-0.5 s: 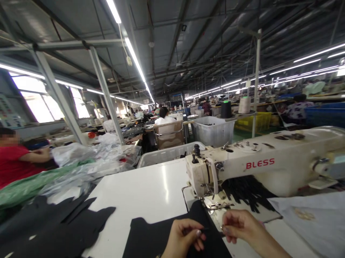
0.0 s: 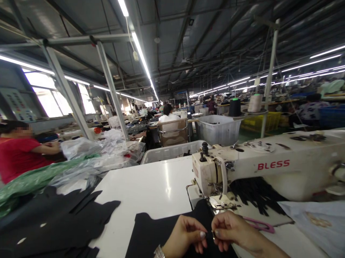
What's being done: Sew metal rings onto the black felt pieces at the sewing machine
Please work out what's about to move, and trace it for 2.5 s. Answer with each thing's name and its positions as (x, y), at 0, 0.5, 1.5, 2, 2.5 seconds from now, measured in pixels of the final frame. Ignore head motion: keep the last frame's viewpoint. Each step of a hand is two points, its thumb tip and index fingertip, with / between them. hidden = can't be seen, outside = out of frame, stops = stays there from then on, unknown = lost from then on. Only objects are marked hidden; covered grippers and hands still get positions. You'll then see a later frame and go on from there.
small metal ring: (213, 234) (204, 226) (206, 230) stops
short black fabric strip: (208, 232) (205, 225) (206, 229) stops
left hand: (208, 233)/(208, 236) (206, 224)/(200, 227) (208, 233)/(209, 230) (203, 230)/(207, 229) (204, 232)/(208, 230)
right hand: (212, 234)/(213, 234) (206, 221)/(205, 226) (206, 230)/(209, 232) stops

